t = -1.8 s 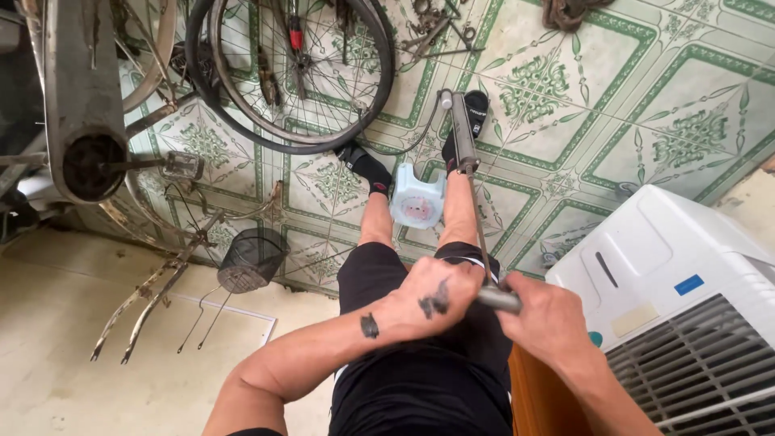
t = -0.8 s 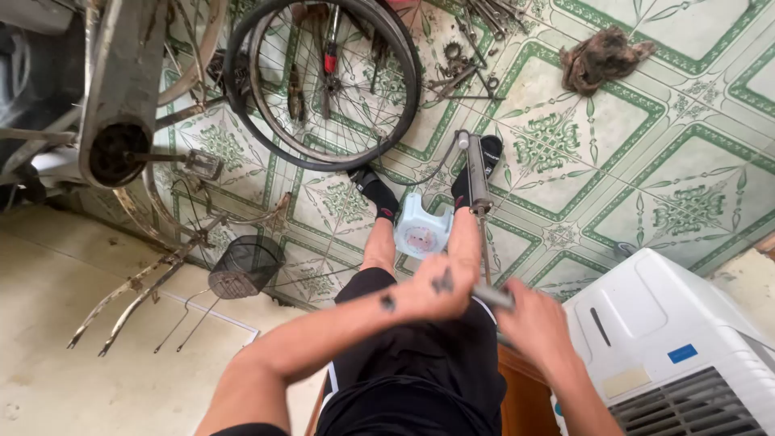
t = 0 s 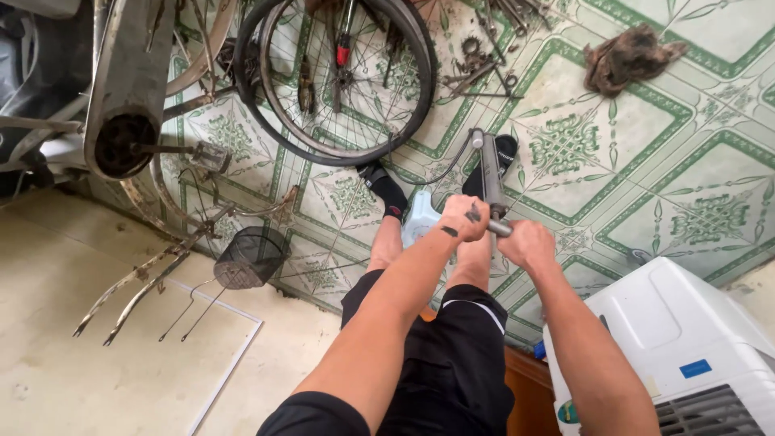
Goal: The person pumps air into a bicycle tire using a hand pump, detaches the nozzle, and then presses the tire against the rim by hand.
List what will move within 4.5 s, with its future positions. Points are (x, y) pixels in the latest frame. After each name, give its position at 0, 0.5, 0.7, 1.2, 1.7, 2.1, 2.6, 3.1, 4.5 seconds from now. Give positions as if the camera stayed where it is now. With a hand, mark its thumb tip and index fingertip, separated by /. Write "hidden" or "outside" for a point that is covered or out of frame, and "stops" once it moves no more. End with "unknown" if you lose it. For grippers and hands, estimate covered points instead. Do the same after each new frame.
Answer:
grey floor bicycle pump: (494, 200) (495, 210) (501, 218) (503, 203) (491, 211) (491, 210) (495, 214) (497, 206) (499, 202)
left hand: (477, 225)/(474, 225) (497, 325)/(500, 321) (505, 283)/(507, 278) (492, 226)/(486, 228) (489, 323)/(491, 314) (479, 230)/(474, 229) (482, 257)/(482, 250) (484, 245)/(480, 243) (483, 216)/(478, 217)
right hand: (503, 240)/(504, 234) (523, 342)/(529, 325) (520, 300)/(523, 292) (513, 244)/(514, 238) (508, 341)/(515, 325) (495, 249)/(501, 252) (505, 282)/(510, 275) (507, 264)/(511, 260) (507, 233)/(510, 233)

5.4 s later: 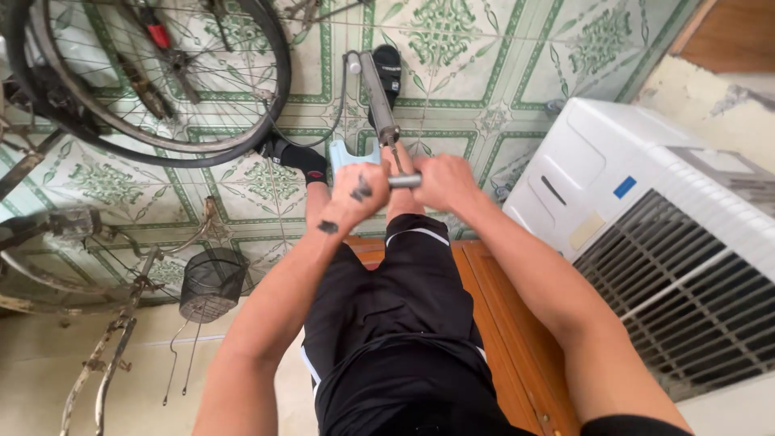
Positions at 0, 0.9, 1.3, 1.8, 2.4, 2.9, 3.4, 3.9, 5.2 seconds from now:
grey floor bicycle pump: (386, 132) (405, 148) (391, 126) (406, 138) (379, 125) (375, 158) (385, 143) (383, 118) (377, 139)
left hand: (384, 179)/(381, 179) (391, 257)/(393, 237) (376, 163)/(377, 158) (394, 227)/(402, 212) (373, 156)/(373, 158) (376, 212)/(375, 207) (389, 174)/(390, 168) (367, 137)/(369, 135) (373, 165)/(368, 166)
right hand: (414, 184)/(421, 178) (431, 262)/(430, 244) (409, 173)/(408, 161) (437, 233)/(442, 220) (390, 152)/(404, 160) (410, 217)/(414, 205) (420, 191)/(422, 181) (397, 143)/(402, 140) (399, 176)/(406, 167)

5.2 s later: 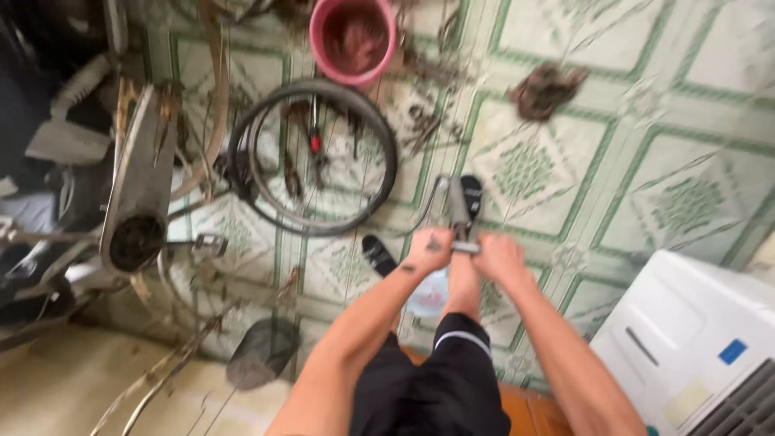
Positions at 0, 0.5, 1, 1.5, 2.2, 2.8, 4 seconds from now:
grey floor bicycle pump: (460, 222) (460, 239) (457, 213) (466, 232) (451, 223) (441, 224) (435, 229)
left hand: (452, 243)/(447, 245) (452, 278)/(452, 277) (444, 231)/(443, 235) (457, 318)/(466, 296) (444, 235)/(442, 240) (458, 278)/(459, 274) (450, 272)/(450, 266)
right hand: (474, 255)/(481, 249) (472, 291)/(484, 291) (470, 240)/(476, 239) (504, 334)/(506, 322) (464, 241)/(467, 239) (486, 286)/(489, 282) (478, 280)/(483, 279)

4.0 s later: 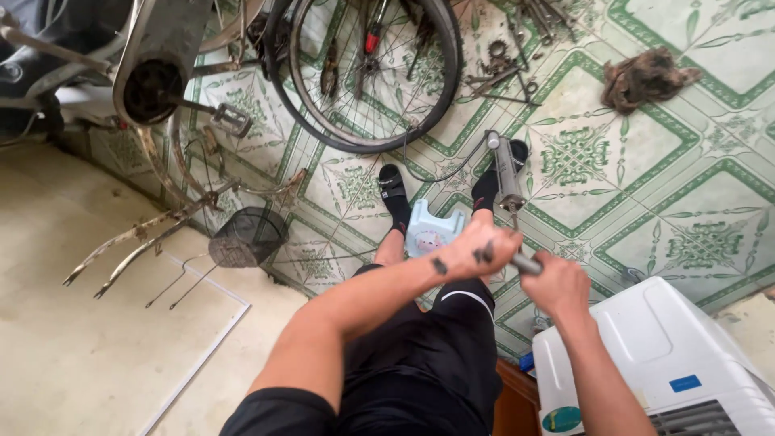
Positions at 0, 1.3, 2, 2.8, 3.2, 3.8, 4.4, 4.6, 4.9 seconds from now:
grey floor bicycle pump: (510, 199) (519, 192) (511, 200) (524, 192) (522, 197) (513, 188) (518, 205) (511, 199) (509, 181)
left hand: (509, 250)/(510, 244) (513, 218)/(514, 214) (519, 321)/(530, 314) (512, 216)/(510, 214) (529, 336)/(542, 328) (500, 204)/(498, 204) (506, 303)/(512, 296) (499, 234)/(501, 229) (497, 197)/(492, 199)
right hand: (530, 267)/(534, 267) (529, 236)/(533, 234) (539, 348)/(548, 327) (533, 235)/(539, 230) (539, 353)/(551, 333) (521, 218)/(525, 220) (528, 326)/(534, 309) (519, 252)/(521, 253) (517, 213)/(521, 213)

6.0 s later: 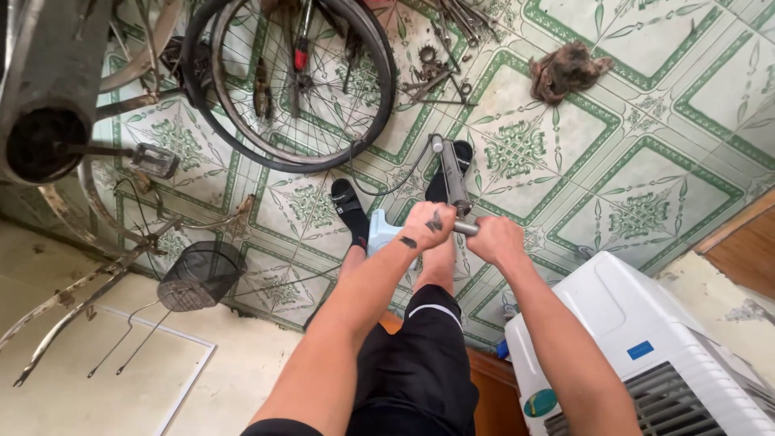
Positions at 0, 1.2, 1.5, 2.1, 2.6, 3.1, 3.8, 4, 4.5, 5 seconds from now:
grey floor bicycle pump: (458, 197) (463, 206) (458, 231) (455, 212) (455, 224) (449, 232) (451, 237) (449, 241) (451, 215) (440, 241)
left hand: (448, 222)/(447, 220) (459, 220)/(456, 225) (459, 288)/(459, 285) (455, 249)/(454, 244) (451, 267)/(450, 266) (456, 290)/(456, 286) (452, 305)/(454, 298) (457, 392)/(470, 381) (443, 234)/(444, 227) (451, 382)/(464, 368)
right hand: (474, 235)/(476, 233) (477, 238)/(479, 235) (488, 305)/(492, 290) (474, 262)/(480, 260) (479, 281)/(483, 274) (477, 303)/(482, 302) (482, 320)/(489, 309) (494, 395)/(497, 374) (463, 249)/(467, 248) (492, 390)/(493, 369)

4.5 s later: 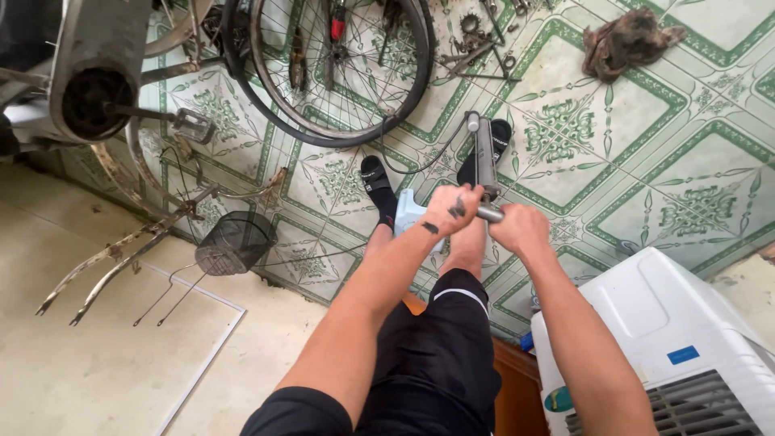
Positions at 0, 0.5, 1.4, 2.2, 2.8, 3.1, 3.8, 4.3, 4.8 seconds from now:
grey floor bicycle pump: (487, 183) (476, 205) (494, 190) (490, 186) (476, 212) (494, 192) (498, 211) (489, 190) (489, 212)
left hand: (476, 203)/(477, 196) (479, 349)/(494, 335) (480, 219)/(480, 216) (480, 209)/(479, 205) (489, 361)/(499, 349) (493, 230)/(491, 227) (473, 314)/(474, 300) (483, 216)/(475, 216) (485, 281)/(480, 279)
right hand: (497, 219)/(501, 219) (521, 361)/(523, 340) (509, 237)/(515, 234) (499, 223)/(502, 224) (523, 373)/(525, 350) (512, 250)/(515, 251) (512, 349)/(520, 335) (500, 233)/(506, 232) (513, 299)/(517, 279)

